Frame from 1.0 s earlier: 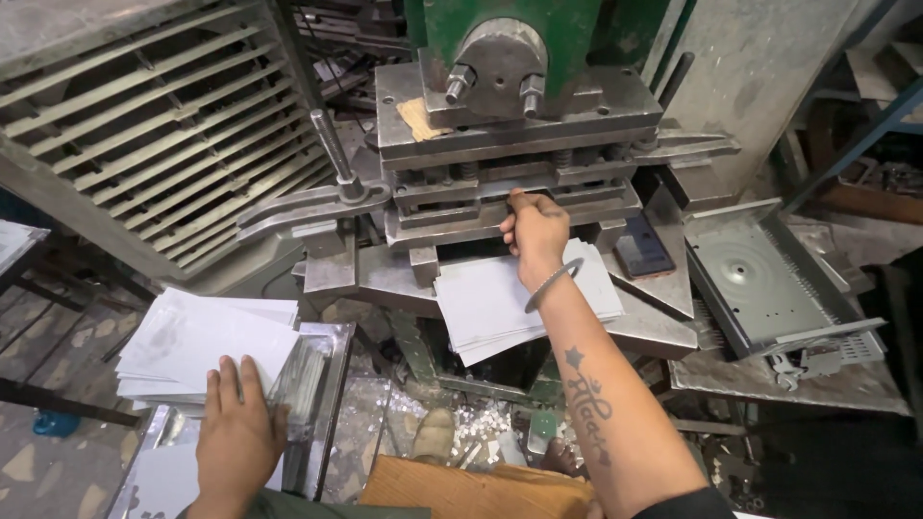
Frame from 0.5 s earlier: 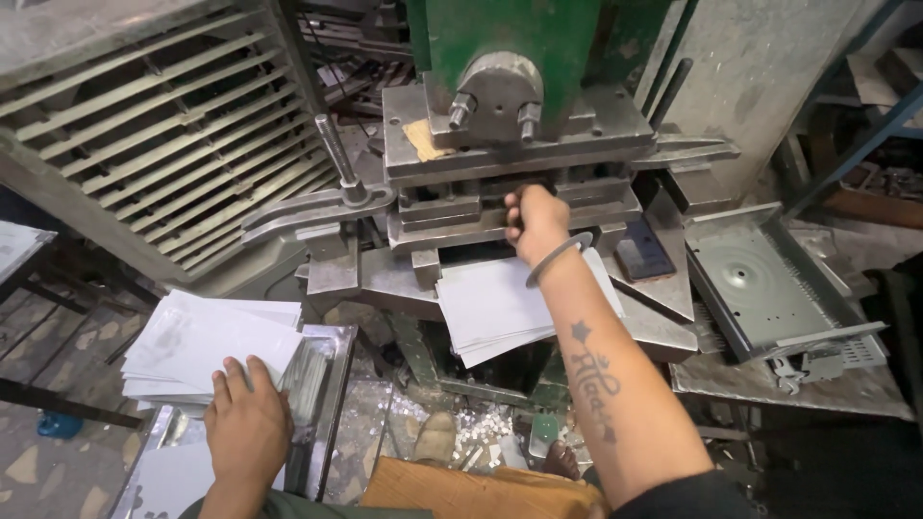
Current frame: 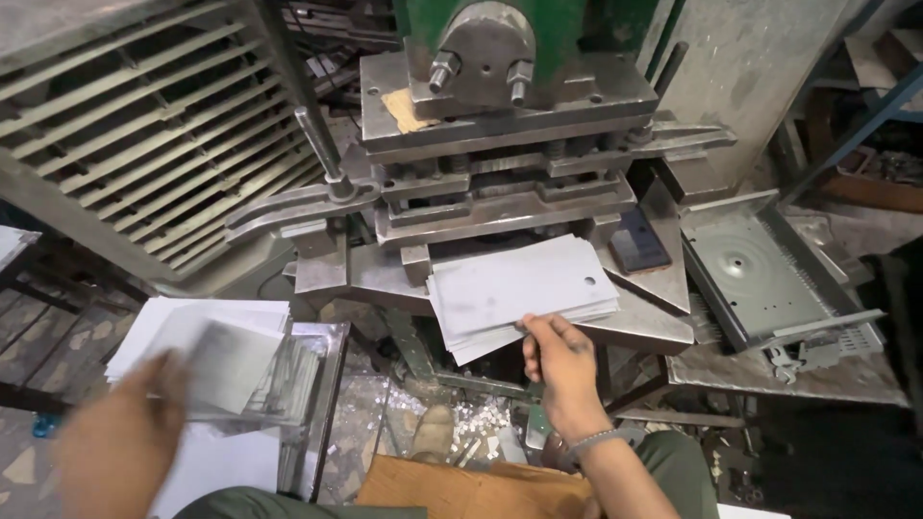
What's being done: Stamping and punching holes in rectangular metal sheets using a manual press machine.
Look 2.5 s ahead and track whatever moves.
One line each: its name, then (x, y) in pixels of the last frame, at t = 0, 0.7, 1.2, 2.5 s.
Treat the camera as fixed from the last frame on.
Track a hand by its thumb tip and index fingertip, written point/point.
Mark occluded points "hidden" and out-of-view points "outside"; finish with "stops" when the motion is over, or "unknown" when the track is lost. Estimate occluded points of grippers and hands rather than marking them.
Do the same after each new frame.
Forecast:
rectangular metal sheet: (216, 366) (184, 350) (230, 348) (497, 188)
left hand: (177, 375)/(155, 368) (104, 355)/(20, 375) (296, 419)/(281, 351) (413, 278)/(436, 273)
right hand: (530, 319)/(520, 328) (533, 359)/(523, 382) (498, 384)/(488, 410) (487, 194)/(478, 200)

